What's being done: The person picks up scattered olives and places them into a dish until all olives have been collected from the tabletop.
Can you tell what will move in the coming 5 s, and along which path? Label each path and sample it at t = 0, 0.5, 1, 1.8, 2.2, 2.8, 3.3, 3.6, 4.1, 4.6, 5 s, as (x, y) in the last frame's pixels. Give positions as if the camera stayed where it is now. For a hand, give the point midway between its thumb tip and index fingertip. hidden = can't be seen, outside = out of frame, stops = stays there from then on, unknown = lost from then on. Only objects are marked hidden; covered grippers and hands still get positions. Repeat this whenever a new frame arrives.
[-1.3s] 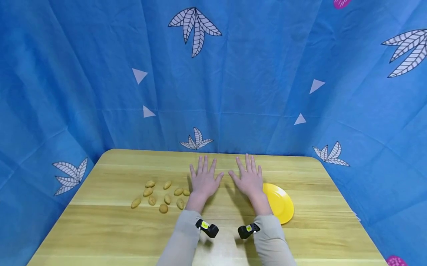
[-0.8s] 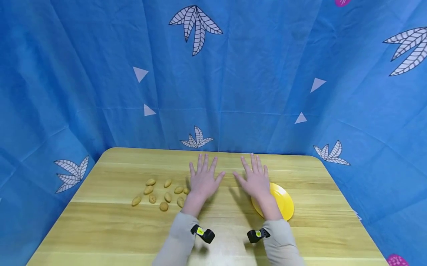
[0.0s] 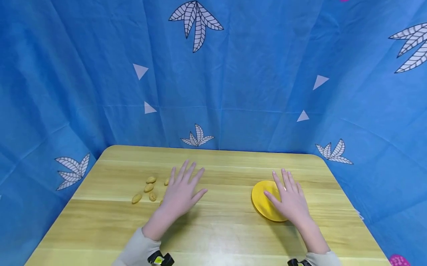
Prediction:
round brownish olive: (164, 204) (164, 204) (164, 204) (164, 204) (165, 204) (165, 204) (171, 196) (180, 192) (199, 187) (220, 185) (233, 182)
left hand: (207, 178) (178, 189) (162, 200) (165, 202) (166, 202) (166, 202) (173, 197) (181, 192) (200, 187) (221, 185) (233, 183)
right hand: (269, 181) (279, 196) (279, 203) (278, 205) unknown

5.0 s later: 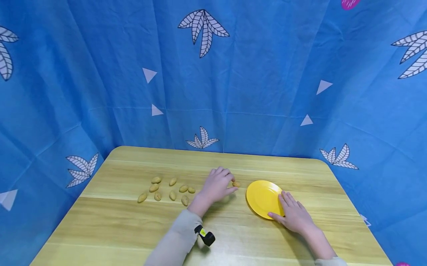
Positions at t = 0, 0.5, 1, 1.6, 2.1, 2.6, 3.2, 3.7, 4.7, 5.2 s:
round brownish olive: (236, 184) (252, 185) (265, 187) (269, 189) stops
left hand: (237, 184) (252, 185) (265, 187) (270, 188) (272, 187) (268, 184) (247, 182) (224, 188) (187, 200) (188, 202)

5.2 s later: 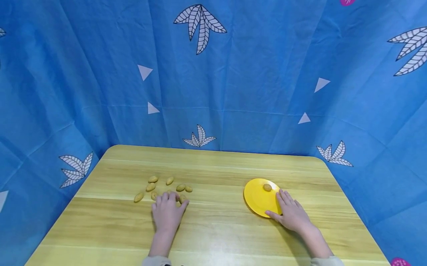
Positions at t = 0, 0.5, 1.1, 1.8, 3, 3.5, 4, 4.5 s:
oval yellow-green olive: (182, 198) (185, 198) (199, 193) (226, 185) (259, 184) stops
left hand: (186, 200) (188, 199) (202, 192) (228, 186) (258, 183) stops

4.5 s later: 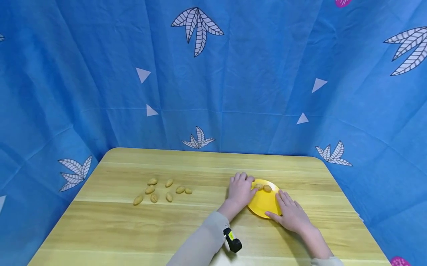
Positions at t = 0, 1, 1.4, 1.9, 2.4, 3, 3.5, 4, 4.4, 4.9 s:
small yellow-green olive: (188, 191) (188, 191) (188, 191) (188, 191) (188, 191) (192, 190) (203, 185) (220, 182) (238, 185) (256, 188)
left hand: (257, 183) (229, 180) (209, 180) (194, 185) (190, 189) (193, 189) (205, 186) (221, 183) (238, 185) (256, 188)

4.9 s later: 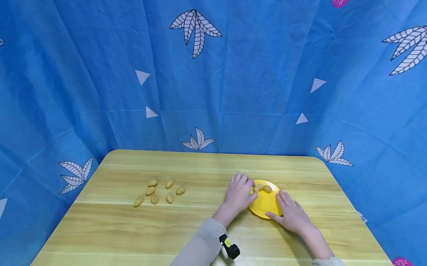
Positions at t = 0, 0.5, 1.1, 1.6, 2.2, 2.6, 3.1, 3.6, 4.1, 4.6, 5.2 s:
plump yellow-green olive: (180, 191) (180, 191) (180, 191) (180, 191) (180, 191) (180, 191) (180, 191) (180, 191) (180, 191) (181, 190) (195, 186)
left hand: (255, 189) (263, 191) (263, 191) (263, 191) (253, 189) (242, 187) (223, 187) (201, 184) (184, 186) (184, 189) (198, 185)

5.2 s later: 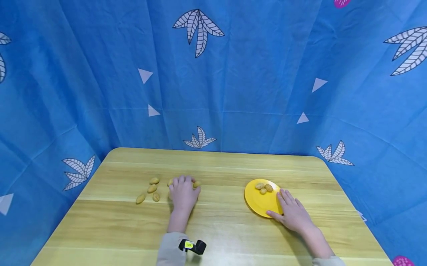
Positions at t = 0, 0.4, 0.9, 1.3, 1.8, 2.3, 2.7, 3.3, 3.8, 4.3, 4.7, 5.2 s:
plump yellow-green olive: (196, 184) (212, 185) (232, 192) (250, 195) (265, 195) (271, 195) stops
left hand: (199, 183) (214, 186) (235, 192) (251, 195) (265, 194) (272, 194) (272, 193) (273, 191) (270, 190) (258, 193) (242, 190) (213, 187)

